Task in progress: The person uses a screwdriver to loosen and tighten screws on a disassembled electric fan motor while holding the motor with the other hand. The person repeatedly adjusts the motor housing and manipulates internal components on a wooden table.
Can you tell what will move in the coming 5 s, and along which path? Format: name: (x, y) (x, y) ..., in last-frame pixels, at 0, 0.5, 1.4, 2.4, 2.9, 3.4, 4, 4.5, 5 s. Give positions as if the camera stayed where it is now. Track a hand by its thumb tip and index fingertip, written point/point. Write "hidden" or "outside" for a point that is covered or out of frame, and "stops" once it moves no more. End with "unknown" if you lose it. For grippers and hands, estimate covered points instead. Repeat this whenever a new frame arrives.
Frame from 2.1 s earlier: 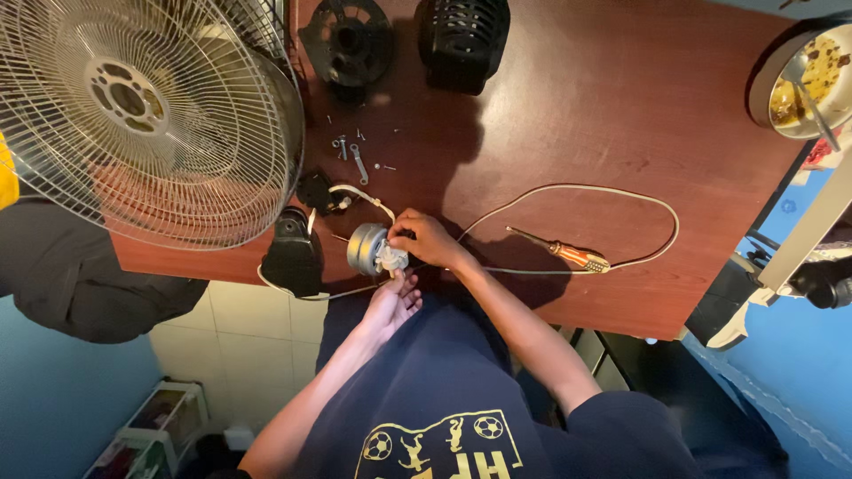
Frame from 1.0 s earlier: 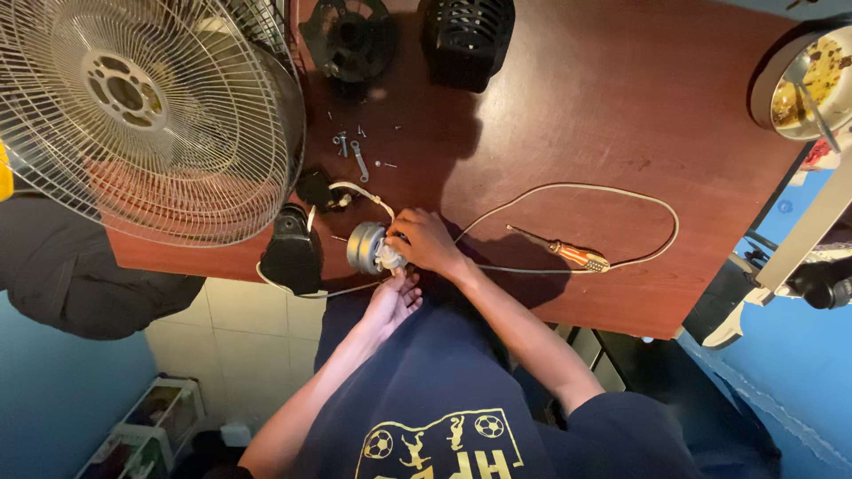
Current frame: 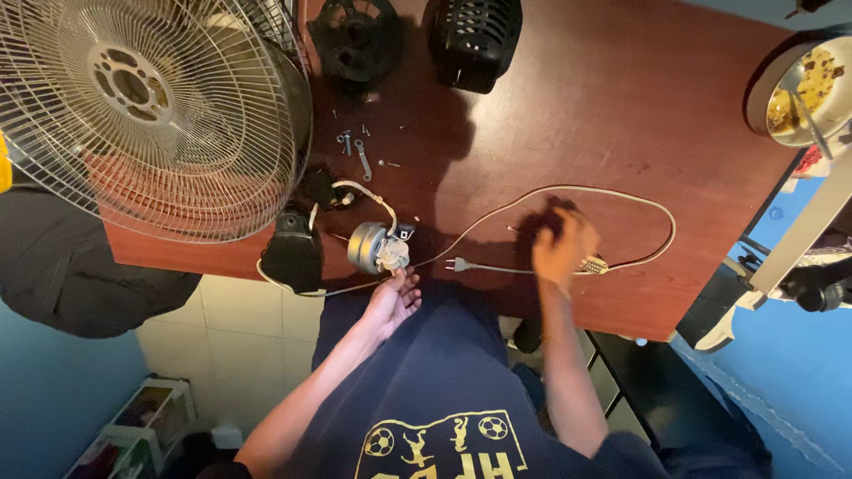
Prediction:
flag-patterned screwdriver: (567, 251) (545, 249) (459, 276) (459, 262) (457, 261) (455, 264) (453, 261) stops
white power cord with plug: (586, 188) (576, 182) (582, 157) stops
right hand: (546, 229)/(559, 207) (555, 280)/(570, 265) (481, 289)/(485, 271) (488, 271)/(497, 251) (495, 268)/(499, 239) (502, 273)/(507, 239) (508, 271)/(513, 233) (497, 261)/(500, 237) (501, 270)/(517, 231)

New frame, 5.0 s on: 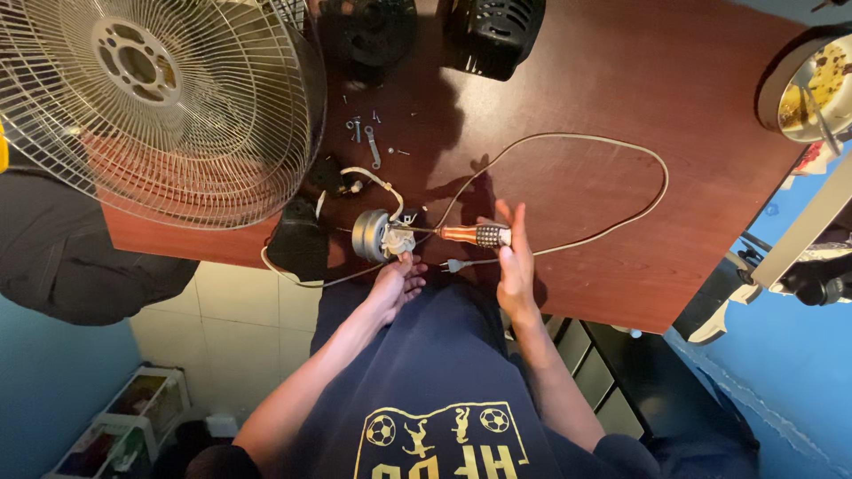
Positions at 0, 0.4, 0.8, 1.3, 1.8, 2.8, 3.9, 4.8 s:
flag-patterned screwdriver: (455, 233) (453, 236) (454, 231) (446, 230) (446, 228) (442, 220) (442, 219) (469, 216)
right hand: (504, 248)/(520, 209) (501, 247)/(512, 209) (499, 235)/(505, 204) (489, 239)/(503, 203) (488, 224)/(490, 199) (491, 219)/(490, 191) (484, 216)/(484, 194) (504, 210)/(513, 200)

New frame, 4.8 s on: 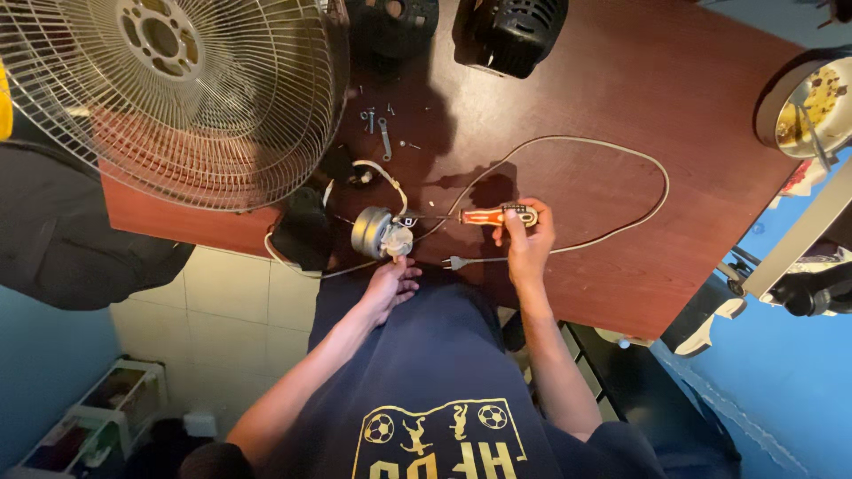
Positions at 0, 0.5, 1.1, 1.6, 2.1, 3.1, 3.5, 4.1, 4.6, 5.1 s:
silver fan motor: (379, 234) (379, 240) (374, 236) (384, 244) (385, 240) (404, 228) (407, 227) (403, 222) stops
flag-patterned screwdriver: (475, 217) (483, 242) (478, 247) (490, 254) (495, 262) (490, 273) (477, 278) (474, 280) (469, 270) (470, 270)
left hand: (402, 257)/(414, 263) (338, 251)/(337, 243) (335, 214)/(350, 212) (353, 264)/(352, 244) (356, 258)/(360, 248) (430, 268)/(417, 261) (425, 246)/(429, 241) (409, 239)/(424, 240) stops
right hand: (510, 213)/(519, 203) (521, 234)/(521, 228) (521, 241)/(517, 236) (526, 250)/(521, 247) (530, 263)/(525, 261) (504, 300)/(494, 273) (488, 300)/(483, 276) (483, 297)/(477, 276) (478, 287)/(477, 268) (481, 286)/(478, 269)

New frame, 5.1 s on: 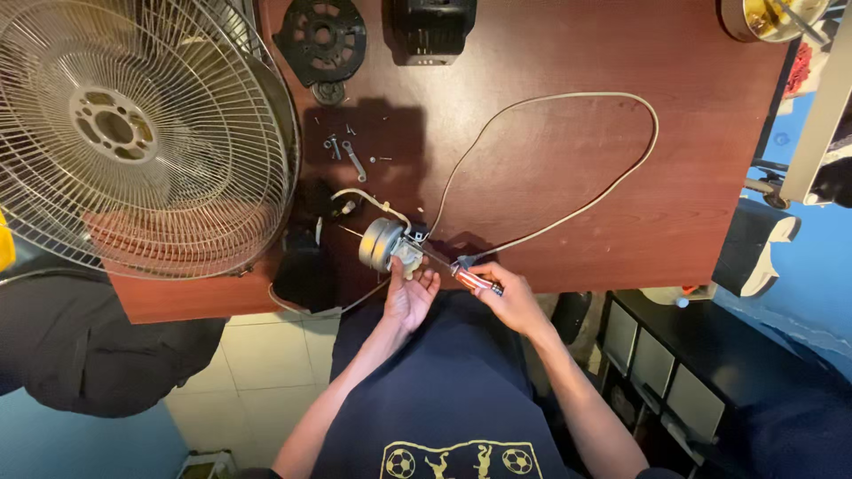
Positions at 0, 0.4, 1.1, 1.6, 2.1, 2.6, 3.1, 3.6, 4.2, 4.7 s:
silver fan motor: (387, 247) (388, 249) (389, 250) (387, 250) (391, 245) (408, 222) stops
flag-patterned screwdriver: (462, 274) (463, 278) (464, 277) (463, 272) (467, 278) (481, 268) (484, 262) (483, 262) (484, 255) (488, 250)
left hand: (392, 261)/(417, 258) (398, 260)/(419, 260) (398, 259)/(420, 260) (396, 260)/(416, 259) (404, 259)/(419, 261) (422, 233)/(431, 245) (415, 233)/(436, 238) (416, 233)/(434, 235) (418, 233)/(438, 239) (421, 233)/(440, 240)
right hand: (477, 288)/(470, 271) (479, 292)/(471, 277) (479, 296)/(473, 273) (480, 297)/(469, 274) (478, 297)/(474, 275) (491, 291)/(488, 266) (494, 284)/(490, 259) (492, 285)/(490, 260) (499, 279)/(493, 261) (500, 268)/(499, 248)

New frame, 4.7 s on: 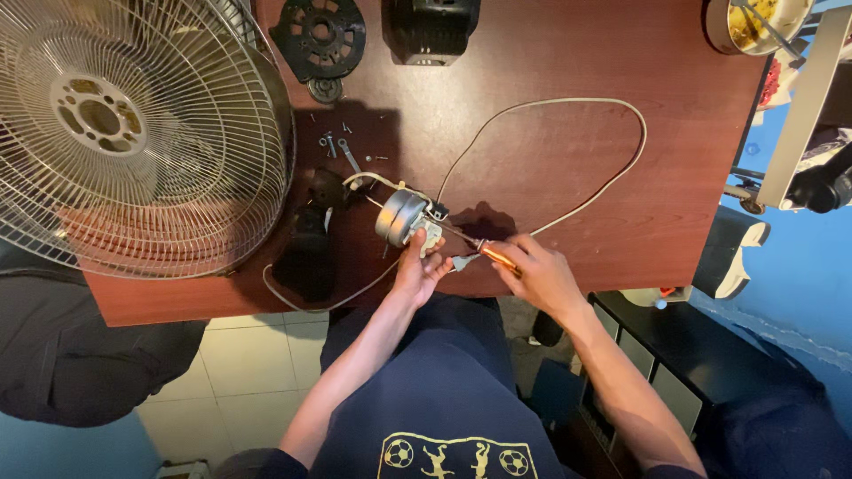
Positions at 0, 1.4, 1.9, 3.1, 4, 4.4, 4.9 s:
flag-patterned screwdriver: (486, 247) (482, 254) (472, 247) (458, 243) (488, 247) (500, 287) (524, 281)
left hand: (417, 232)/(436, 239) (414, 232)/(431, 236) (413, 233)/(429, 235) (416, 234)/(431, 232) (426, 245)/(443, 249) (382, 242)/(446, 243) (377, 191)/(365, 158)
right hand: (498, 265)/(497, 246) (486, 252)/(477, 242) (499, 270)/(480, 246) (497, 257)/(476, 240) (513, 251)/(506, 240) (522, 268)/(509, 262) (539, 262)/(527, 255)

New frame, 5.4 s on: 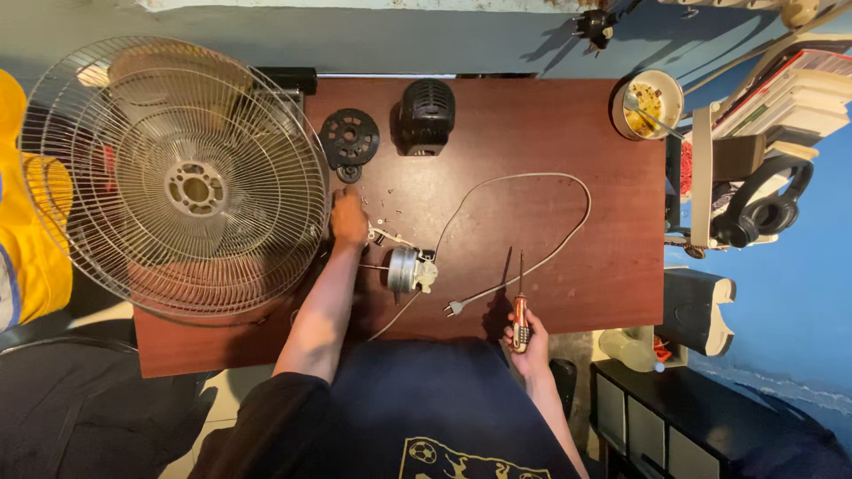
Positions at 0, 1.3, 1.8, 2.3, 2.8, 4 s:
flag-patterned screwdriver: (520, 307) (480, 262) (481, 257) (505, 250) stops
small black wired bracket: (336, 247) (336, 247) (336, 247) (346, 244) (358, 275) (375, 285)
left hand: (356, 208)/(353, 191) (389, 251)/(388, 243) (400, 235)/(406, 221) (387, 231)/(373, 229) (400, 287)/(398, 282) (402, 289)/(393, 292)
right hand: (530, 310)/(518, 309) (479, 277)/(488, 261) (471, 276)/(485, 259) (444, 277)/(447, 267) (447, 277)/(442, 272) (411, 281)/(413, 275)

